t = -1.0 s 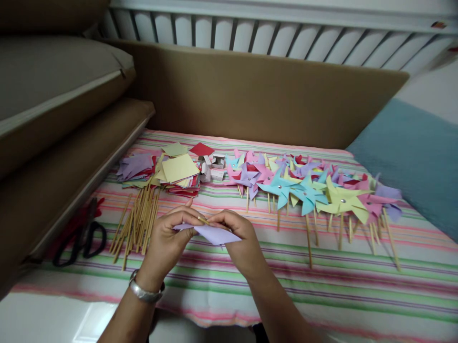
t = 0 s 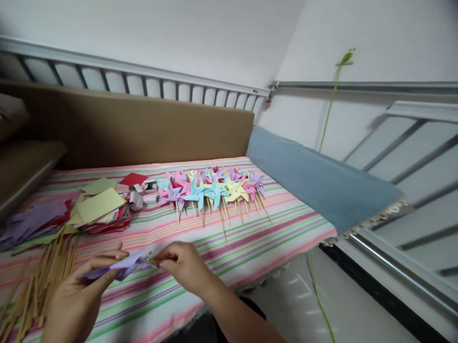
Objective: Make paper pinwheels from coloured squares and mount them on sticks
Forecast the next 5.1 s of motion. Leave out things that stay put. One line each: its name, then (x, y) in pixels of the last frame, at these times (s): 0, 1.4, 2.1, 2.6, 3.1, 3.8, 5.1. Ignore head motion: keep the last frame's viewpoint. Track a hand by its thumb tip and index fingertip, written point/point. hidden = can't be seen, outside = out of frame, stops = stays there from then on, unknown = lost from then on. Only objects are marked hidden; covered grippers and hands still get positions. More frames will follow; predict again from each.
purple paper pinwheel: (129, 266) outside (233, 221) (231, 195) (233, 200) stops
left hand: (124, 265)/(118, 267) outside unknown
right hand: (159, 263)/(151, 260) outside (238, 247)/(237, 248) (234, 218)/(233, 217) (242, 233)/(239, 232) (155, 261)/(152, 257) (156, 250)/(151, 252)

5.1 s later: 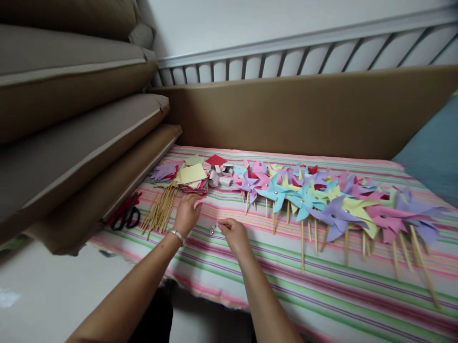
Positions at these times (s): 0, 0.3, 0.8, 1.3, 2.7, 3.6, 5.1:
left hand: (200, 202)/(204, 198) (199, 214)/(202, 212) (193, 207)/(195, 205) (171, 206)/(168, 200) (162, 203)/(163, 205) (180, 223)/(178, 229) (187, 210)/(189, 209)
right hand: (220, 224)/(216, 224) (216, 235)/(215, 223) (213, 227)/(209, 225) (214, 222)/(209, 219) (213, 222)/(210, 221) (218, 220)/(214, 216) (190, 184)/(189, 176)

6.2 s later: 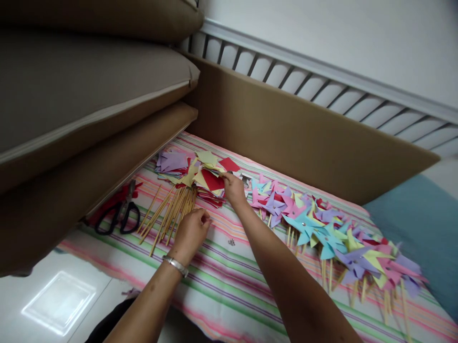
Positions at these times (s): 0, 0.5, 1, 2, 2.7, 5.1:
dark-handled scissors: (122, 213) (122, 213) (122, 213) (122, 213) (122, 213) (206, 249)
pale yellow paper square: (213, 168) (212, 174) (211, 175) (214, 171) (212, 237) (200, 204)
left hand: (210, 220)/(211, 221) (206, 221)/(206, 212) (205, 218)/(205, 210) (208, 219)/(208, 211) (196, 216)/(198, 214) (193, 204)/(199, 201)
right hand: (226, 178)/(218, 173) (225, 185)/(217, 178) (205, 185)/(213, 176) (222, 178)/(216, 178) (214, 259)/(206, 248) (182, 262)/(188, 231)

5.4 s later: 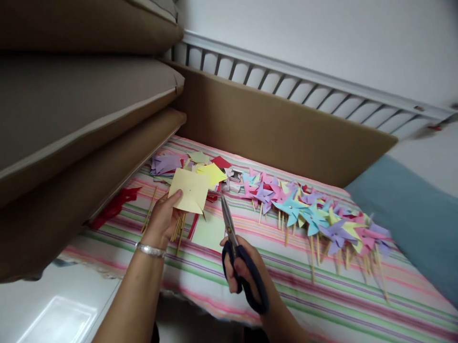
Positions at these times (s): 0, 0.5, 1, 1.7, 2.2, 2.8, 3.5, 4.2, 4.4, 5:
dark-handled scissors: (234, 250) (262, 226) (268, 227) (256, 226) (254, 227) (248, 230) (242, 248) (241, 247) stops
pale yellow paper square: (189, 191) (229, 200) (245, 211) (234, 210) (233, 209) (224, 202) (217, 200) stops
left hand: (183, 192)/(183, 185) (223, 198)/(223, 191) (238, 209)/(238, 206) (231, 212)/(230, 207) (231, 211)/(229, 207) (222, 205)/(219, 199) (216, 203)/(213, 197) stops
right hand: (236, 260)/(224, 249) (255, 226)/(255, 212) (260, 227)/(263, 214) (248, 228)/(250, 215) (245, 227)/(247, 214) (239, 235)/(241, 215) (239, 246)/(229, 241) (234, 245)/(226, 236) stops

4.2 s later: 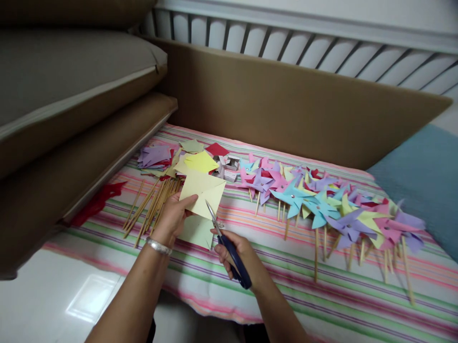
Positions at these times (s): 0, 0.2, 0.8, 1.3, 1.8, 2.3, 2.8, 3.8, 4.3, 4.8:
dark-handled scissors: (224, 243) (224, 243) (223, 242) (219, 247) (216, 243) (260, 221) (257, 223) (223, 254) stops
pale yellow paper square: (202, 193) (202, 194) (201, 193) (188, 185) (198, 186) (219, 214) (228, 211) (195, 207) stops
left hand: (200, 196)/(198, 190) (199, 196)/(199, 190) (198, 196)/(197, 191) (181, 189)/(181, 186) (198, 196)/(194, 190) (212, 214)/(213, 209) (218, 203)/(223, 201) (197, 204)/(196, 201) (197, 205)/(197, 200) (201, 209)/(199, 200)
right hand: (212, 243)/(211, 231) (212, 242)/(211, 231) (211, 244)/(211, 232) (212, 248)/(209, 240) (208, 240)/(206, 233) (247, 219)/(253, 206) (244, 221)/(252, 209) (214, 255)/(212, 253) stops

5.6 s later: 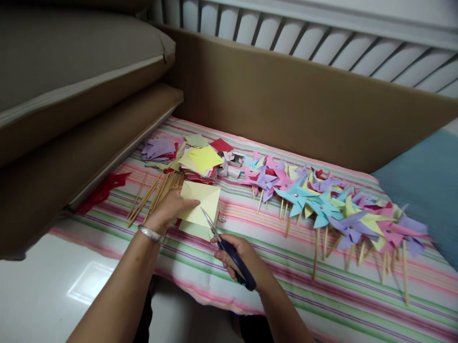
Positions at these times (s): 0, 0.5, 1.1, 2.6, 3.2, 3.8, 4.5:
dark-handled scissors: (225, 247) (224, 246) (225, 251) (254, 218) (245, 228) (234, 248) (232, 246)
pale yellow paper square: (200, 203) (199, 202) (197, 202) (224, 205) (208, 197) (204, 196) (204, 196)
left hand: (203, 202)/(202, 195) (201, 201)/(200, 193) (201, 201)/(199, 193) (228, 211)/(228, 201) (211, 201)/(210, 194) (207, 198)/(206, 189) (207, 200)/(207, 191)
right hand: (212, 250)/(211, 244) (211, 251)/(211, 243) (218, 258)/(217, 254) (239, 216)/(246, 204) (231, 232)/(235, 212) (225, 248)/(219, 242) (219, 250)/(216, 238)

